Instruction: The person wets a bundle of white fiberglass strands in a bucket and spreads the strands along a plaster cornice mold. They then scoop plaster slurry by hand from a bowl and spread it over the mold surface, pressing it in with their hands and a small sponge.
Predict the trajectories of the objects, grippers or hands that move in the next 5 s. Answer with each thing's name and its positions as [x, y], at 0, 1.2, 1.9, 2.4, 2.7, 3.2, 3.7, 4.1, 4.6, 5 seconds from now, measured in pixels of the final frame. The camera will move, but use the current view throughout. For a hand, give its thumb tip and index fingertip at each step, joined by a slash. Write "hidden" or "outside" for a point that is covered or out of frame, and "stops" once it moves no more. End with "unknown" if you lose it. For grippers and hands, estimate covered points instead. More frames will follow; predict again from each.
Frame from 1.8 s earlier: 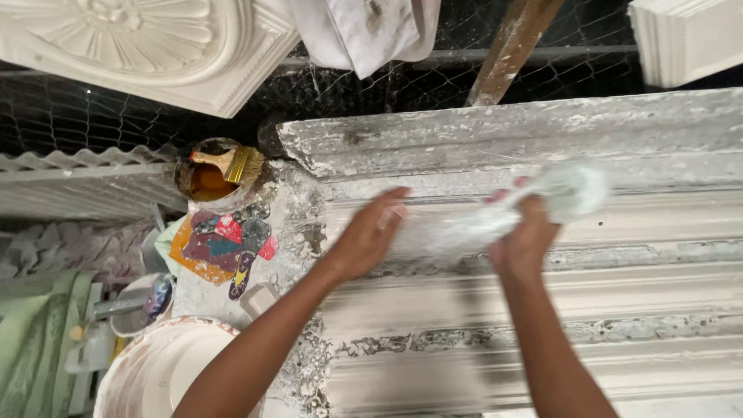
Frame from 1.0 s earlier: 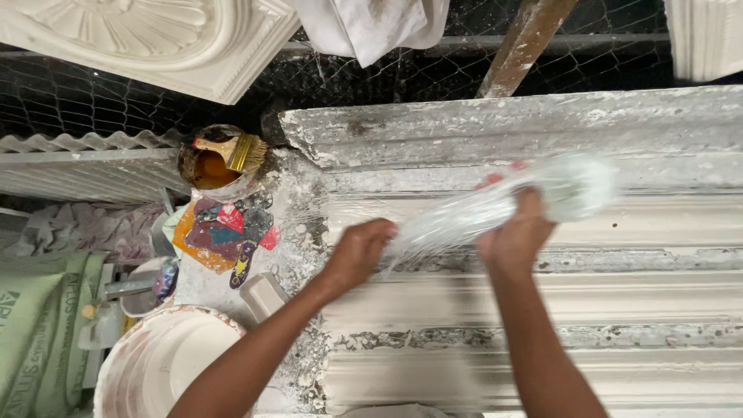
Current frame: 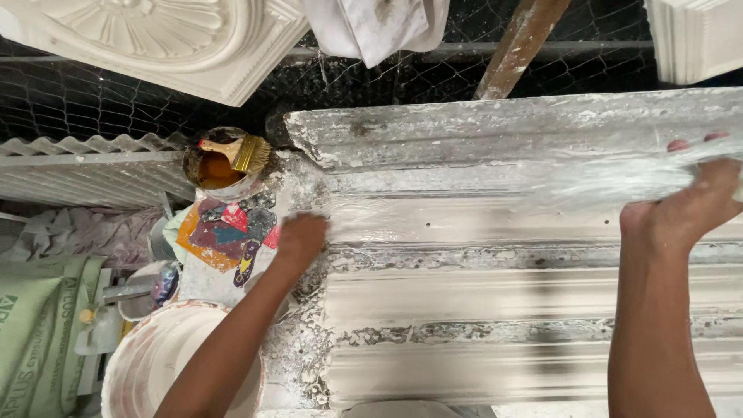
bundle of white fiberglass strands: [685, 172] outside outside outside outside outside outside outside outside outside
left hand: [321, 231]/[326, 226] [438, 206]/[433, 209] [481, 203]/[455, 199] [524, 202]/[522, 200] [629, 216]/[622, 211] [672, 193]/[645, 179] [628, 190]/[599, 182] [665, 190]/[662, 188] outside outside/[742, 285]
right hand: [709, 154]/[709, 142] outside outside outside outside outside outside outside outside outside/[732, 174]

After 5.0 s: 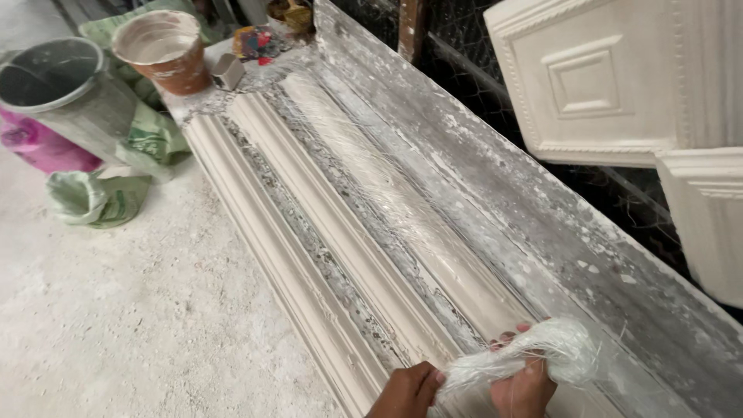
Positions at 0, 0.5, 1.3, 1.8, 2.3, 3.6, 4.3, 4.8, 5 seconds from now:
bundle of white fiberglass strands: [532, 351] outside outside outside outside outside outside outside hidden
left hand: [440, 371]/[438, 385] [472, 316]/[482, 321] [485, 309]/[474, 302] [557, 364]/[560, 366] outside outside outside outside outside
right hand: [533, 339]/[542, 324] outside outside outside outside outside outside outside unknown

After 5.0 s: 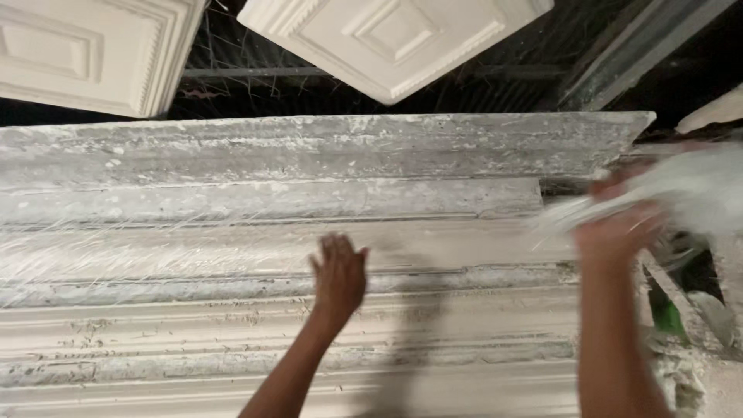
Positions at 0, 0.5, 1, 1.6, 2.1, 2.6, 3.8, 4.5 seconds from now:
bundle of white fiberglass strands: [656, 192] [709, 160] [741, 164] outside outside [693, 224] [727, 234] outside
left hand: [372, 248]/[353, 230] [398, 244]/[392, 232] [438, 252]/[440, 246] [479, 246]/[476, 238] [518, 250]/[510, 255] [568, 262]/[564, 265] [634, 246]/[618, 237] [557, 242]/[552, 237]
right hand: [675, 180]/[644, 167] outside/[708, 141] outside/[729, 143] outside/[736, 173] outside [715, 216]/[671, 197] [718, 229]/[681, 220] outside

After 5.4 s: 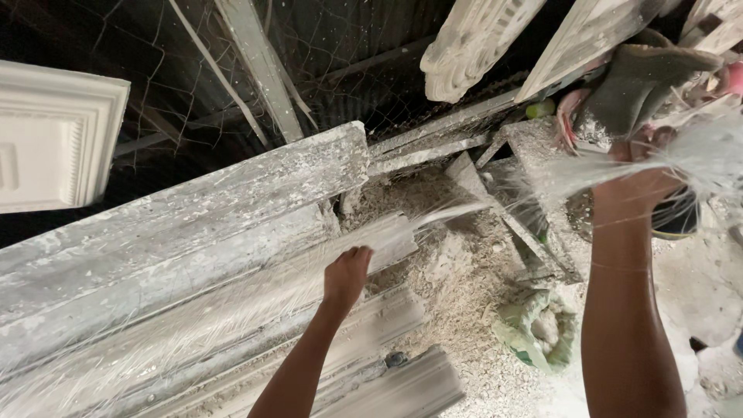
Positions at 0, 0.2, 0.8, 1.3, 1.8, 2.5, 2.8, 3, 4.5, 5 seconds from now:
bundle of white fiberglass strands: [662, 165] [654, 177] [611, 190] [626, 204] [600, 199] [431, 245] [426, 222] [407, 219] [43, 360] outside
left hand: [370, 253]/[367, 255] [367, 254]/[363, 258] [343, 261]/[334, 257] [382, 240]/[377, 238] [373, 251]/[375, 246] [376, 232]/[377, 227] [342, 276]/[347, 274] [285, 300]/[288, 295] outside outside
right hand: [701, 143]/[663, 137] [674, 163]/[649, 149] [619, 183]/[595, 183] [633, 194]/[609, 191] [601, 187]/[577, 193] [428, 223]/[415, 224] [413, 211]/[403, 207] [388, 222]/[388, 212] [21, 333]/[20, 330] outside

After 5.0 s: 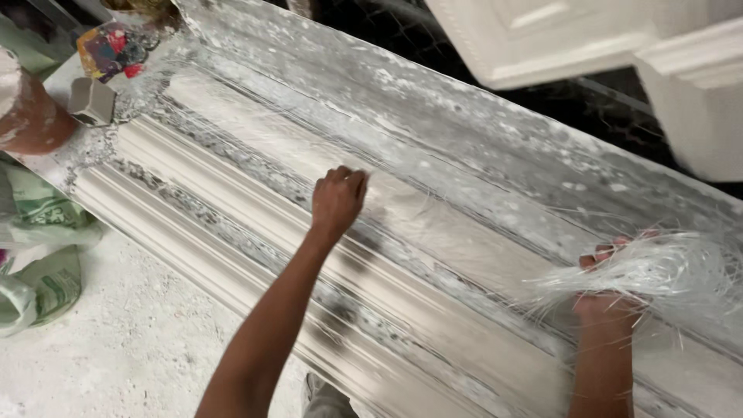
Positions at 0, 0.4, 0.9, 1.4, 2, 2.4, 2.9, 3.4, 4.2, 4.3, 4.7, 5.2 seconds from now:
bundle of white fiberglass strands: [639, 269] [511, 225] [403, 151] [192, 168] outside outside outside outside hidden hidden hidden hidden
left hand: [367, 180]/[361, 182] [292, 149]/[292, 151] [217, 91]/[215, 65] [100, 203]/[148, 191] outside outside outside outside outside outside outside outside
right hand: [654, 250]/[644, 237] [520, 205]/[515, 197] [403, 134]/[397, 132] [180, 152]/[180, 145] outside outside outside outside outside outside outside outside

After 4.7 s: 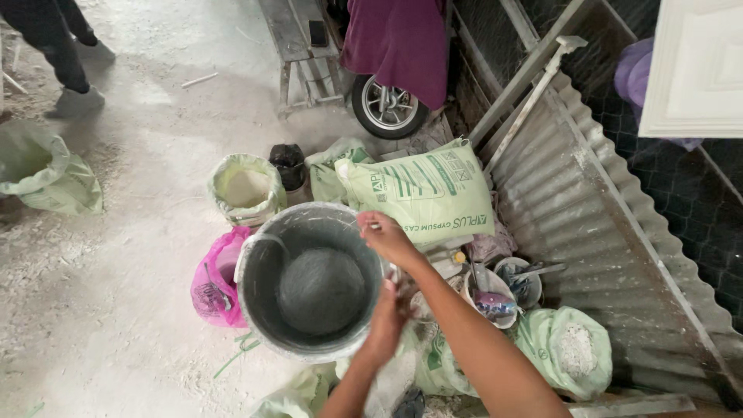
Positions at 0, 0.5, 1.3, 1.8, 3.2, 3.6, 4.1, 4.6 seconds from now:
left hand: [384, 281]/[394, 266] [402, 285]/[407, 303] outside/[474, 392] outside outside outside outside outside
right hand: [363, 226]/[358, 218] [403, 216]/[372, 220] [502, 398]/[479, 379] outside outside outside outside outside

